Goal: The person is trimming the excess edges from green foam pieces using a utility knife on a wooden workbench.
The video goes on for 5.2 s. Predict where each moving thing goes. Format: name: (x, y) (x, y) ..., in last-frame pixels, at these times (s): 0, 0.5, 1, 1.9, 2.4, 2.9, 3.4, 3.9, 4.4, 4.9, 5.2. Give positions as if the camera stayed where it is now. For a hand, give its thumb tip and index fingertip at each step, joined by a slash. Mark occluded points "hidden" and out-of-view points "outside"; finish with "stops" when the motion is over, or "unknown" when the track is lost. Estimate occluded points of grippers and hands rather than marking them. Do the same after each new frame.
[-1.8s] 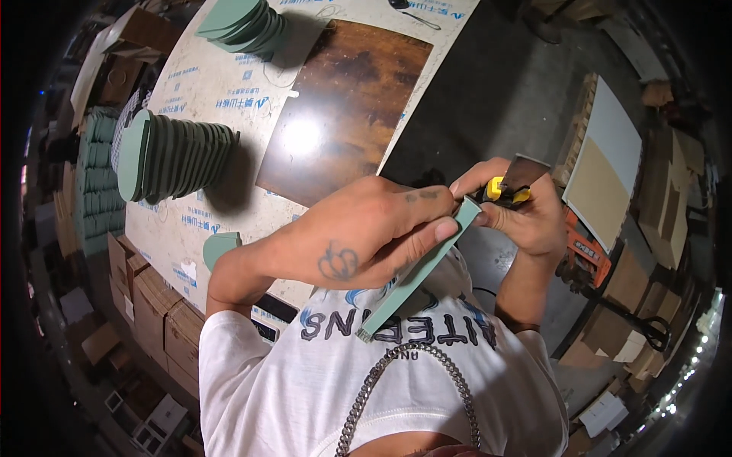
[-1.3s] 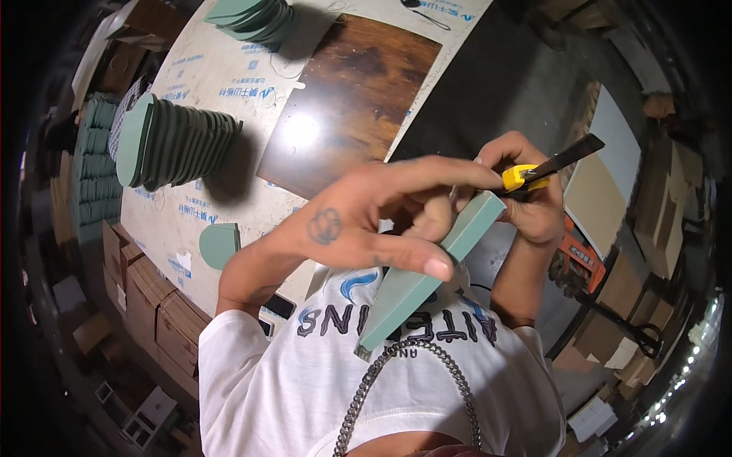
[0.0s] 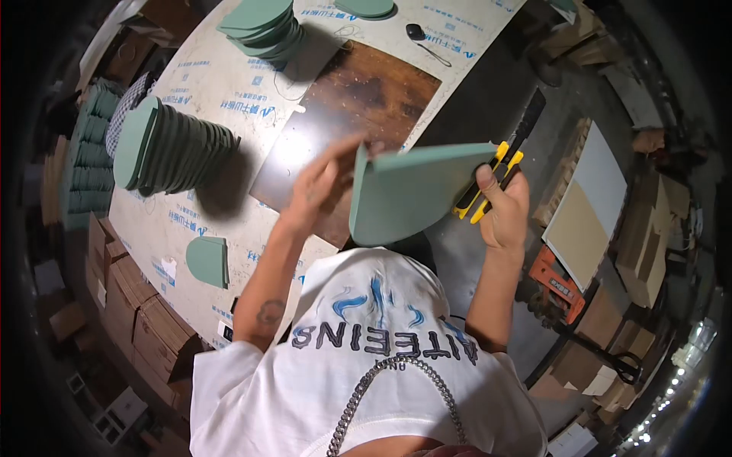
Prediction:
yellow and black utility knife: (501, 163) (458, 202) (416, 215) (409, 228) (412, 226) (408, 172) (430, 172) (404, 163) (427, 163) (428, 152) (420, 133)
green arch-shaped foam piece: (412, 189) (366, 165) (370, 178) (368, 180) (369, 181) (366, 171) (366, 132) (379, 116) stops
left hand: (333, 160)/(367, 139) (344, 185)/(373, 172) (377, 165)/(365, 142) (379, 163)/(362, 142) (375, 160)/(360, 139) (333, 132)/(349, 147) (354, 138)/(347, 136) (383, 109)/(372, 93) (376, 102)/(368, 91) (368, 105)/(368, 94) (366, 107)/(364, 94)
right hand: (481, 165)/(483, 152) (449, 189)/(450, 191) (410, 221)/(417, 215) (402, 238)/(414, 239) (399, 217)/(403, 217) (398, 170)/(404, 164) (415, 167)/(420, 171) (403, 176)/(412, 161) (428, 177)/(433, 160) (432, 166)/(432, 147) (427, 145)/(427, 128)

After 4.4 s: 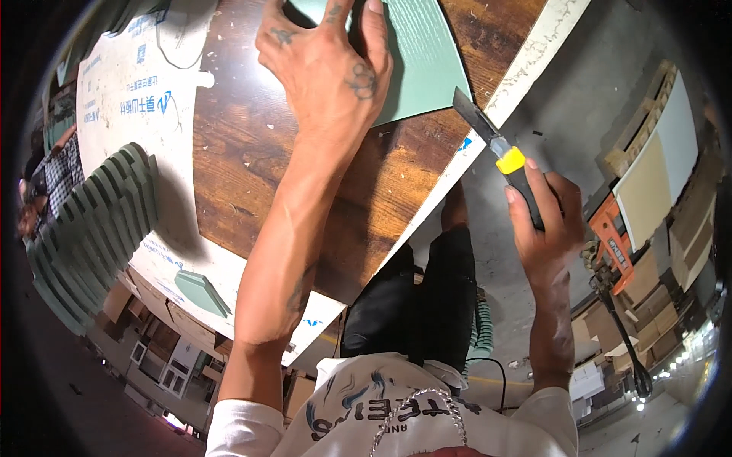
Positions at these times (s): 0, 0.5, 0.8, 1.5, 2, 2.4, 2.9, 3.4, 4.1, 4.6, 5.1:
yellow and black utility knife: (511, 161) (519, 145) (502, 90) (508, 50) (516, 55) (502, 30) (506, 53) outside outside outside (547, 167)
green arch-shaped foam piece: (389, 48) (389, 60) (386, 58) (370, 46) (362, 45) (355, 50) (349, 30) (337, 25) (334, 17) (337, 17) (463, 118)
left hand: (372, 11)/outside (353, 22)/outside (345, 29)/outside (337, 0)/(309, 2) outside outside (316, 7)/outside outside (277, 14)/(249, 10) (291, 6)/(264, 4) (434, 114)/(458, 52)
right hand: (508, 192)/(525, 163) (521, 178)/(532, 141) (517, 126)/(522, 86) (516, 86)/(522, 45) (525, 85)/(528, 38) (519, 54)/(505, 7) (517, 82)/(519, 41) (493, 27)/outside (476, 8)/outside outside (509, 165)/(517, 162)

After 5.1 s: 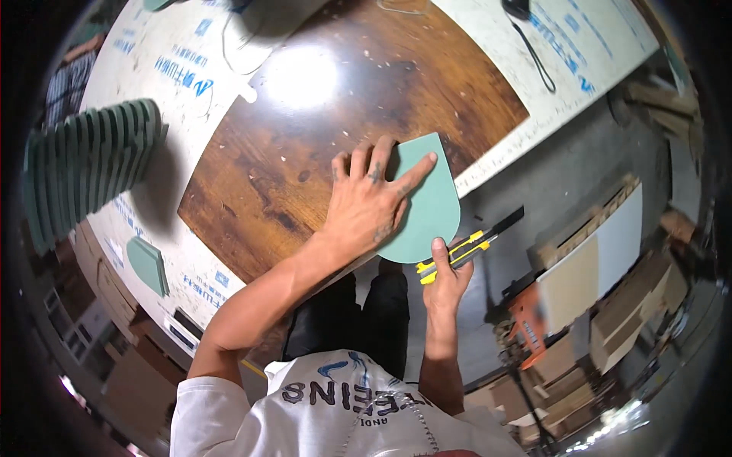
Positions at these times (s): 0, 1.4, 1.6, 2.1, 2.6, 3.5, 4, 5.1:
yellow and black utility knife: (467, 248) (455, 217) (455, 218) (477, 114) (474, 165) (468, 185) (474, 157) (480, 111)
green arch-shaped foam piece: (416, 200) (425, 109) (423, 111) (420, 108) (405, 106) (397, 95) (403, 100) (404, 89)
left hand: (397, 192)/(430, 157) (421, 63)/(415, 32) (415, 61)/(403, 28) (409, 64)/(401, 30) (406, 71)/(373, 49) (415, 65)/(410, 38) (391, 79)/(398, 44) (389, 55)/(372, 33)
right hand: (438, 240)/(446, 240) (443, 239)/(467, 221) (445, 239)/(470, 218) (470, 146)/(487, 122) (466, 191)/(487, 168) (463, 207)/(481, 183) (466, 176)/(490, 152) (481, 135)/(493, 110)

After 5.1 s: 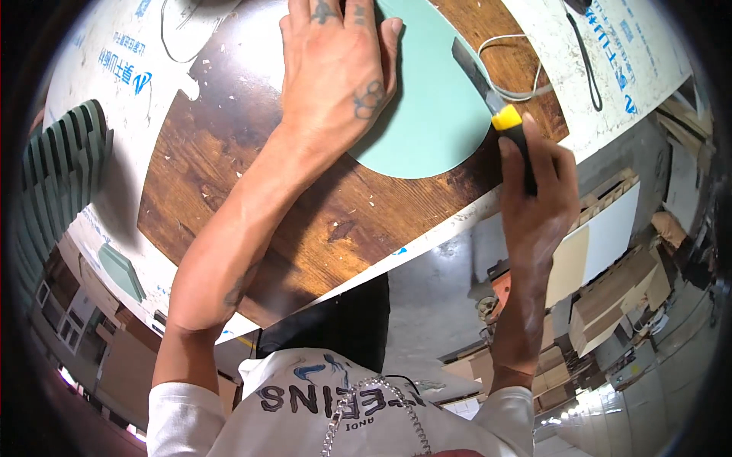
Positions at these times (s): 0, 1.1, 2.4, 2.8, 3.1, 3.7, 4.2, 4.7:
yellow and black utility knife: (507, 118) outside (587, 164) hidden outside (536, 81) (448, 293) (420, 341)
green arch-shaped foam piece: (409, 86) (415, 95) (481, 154) hidden hidden hidden hidden hidden
left hand: (389, 27)/outside (374, 54)/(367, 39) (321, 123)/(354, 119) (261, 195)/(282, 189) (278, 211)/(298, 205) unknown
right hand: (503, 149)/(525, 120) outside (561, 157)/(557, 150) unknown

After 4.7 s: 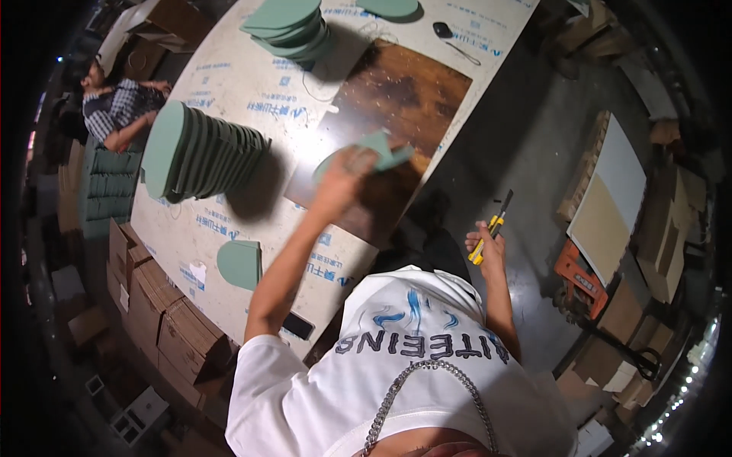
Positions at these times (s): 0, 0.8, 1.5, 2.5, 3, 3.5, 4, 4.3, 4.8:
yellow and black utility knife: (491, 231) (439, 231) (440, 238) (468, 225) (434, 224) (435, 227) (428, 229) (437, 227) (432, 195)
green arch-shaped foam piece: (360, 160) (398, 191) (405, 190) (388, 184) (389, 189) (388, 190) (388, 190) (390, 185) (393, 190)
left hand: (354, 176)/(369, 152) (394, 180)/(382, 162) (394, 183)/(383, 167) (396, 212)/(406, 191) (395, 173)/(384, 157) (397, 175)/(392, 160) (391, 173)/(387, 158) (392, 171)/(387, 157) (377, 172)/(361, 174)
right hand: (482, 220)/(478, 226) (435, 241)/(443, 241) (427, 245)/(433, 246) (457, 223)/(457, 231) (435, 234)/(442, 231) (434, 241)/(443, 240) (426, 245)/(434, 241) (430, 240)/(436, 237) (419, 195)/(423, 197)

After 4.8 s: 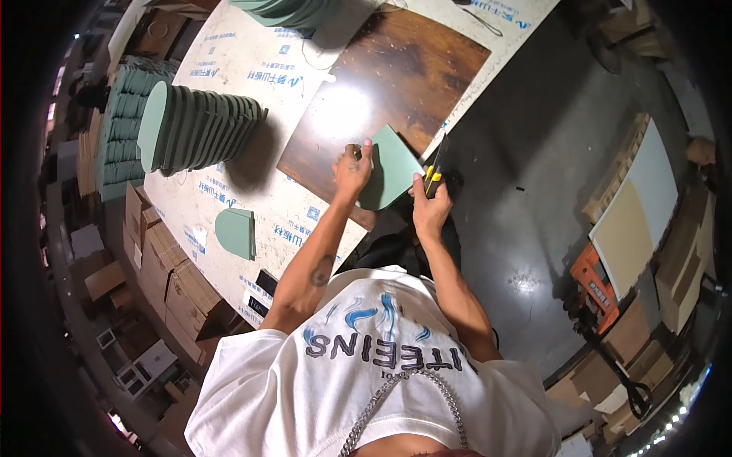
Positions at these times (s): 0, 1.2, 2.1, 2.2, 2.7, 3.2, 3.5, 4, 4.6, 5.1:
yellow and black utility knife: (432, 177) (454, 155) (454, 117) (450, 98) (463, 114) (447, 81) (464, 111) (457, 99) (463, 100) (454, 79)
green arch-shaped foam piece: (387, 168) (416, 103) (417, 107) (416, 105) (410, 104) (411, 101) (396, 90) (396, 89) (397, 78) (399, 79)
left hand: (374, 147)/(360, 147) (402, 77)/(387, 67) (395, 79)/(388, 66) (395, 80)/(387, 66) (399, 78)/(384, 74) (398, 78)/(387, 70) (407, 65)/(396, 52) (394, 72)/(377, 64) (385, 57)/(362, 51) (380, 60)/(362, 60)
right hand: (416, 176)/(422, 178) (455, 170)/(462, 147) (456, 136)/(457, 108) (455, 116)/(451, 95) (465, 131)/(469, 109) (455, 96)/(453, 80) (469, 122)/(467, 102) (464, 110)/(462, 91) (469, 113)/(466, 92) (461, 89)/(459, 72)

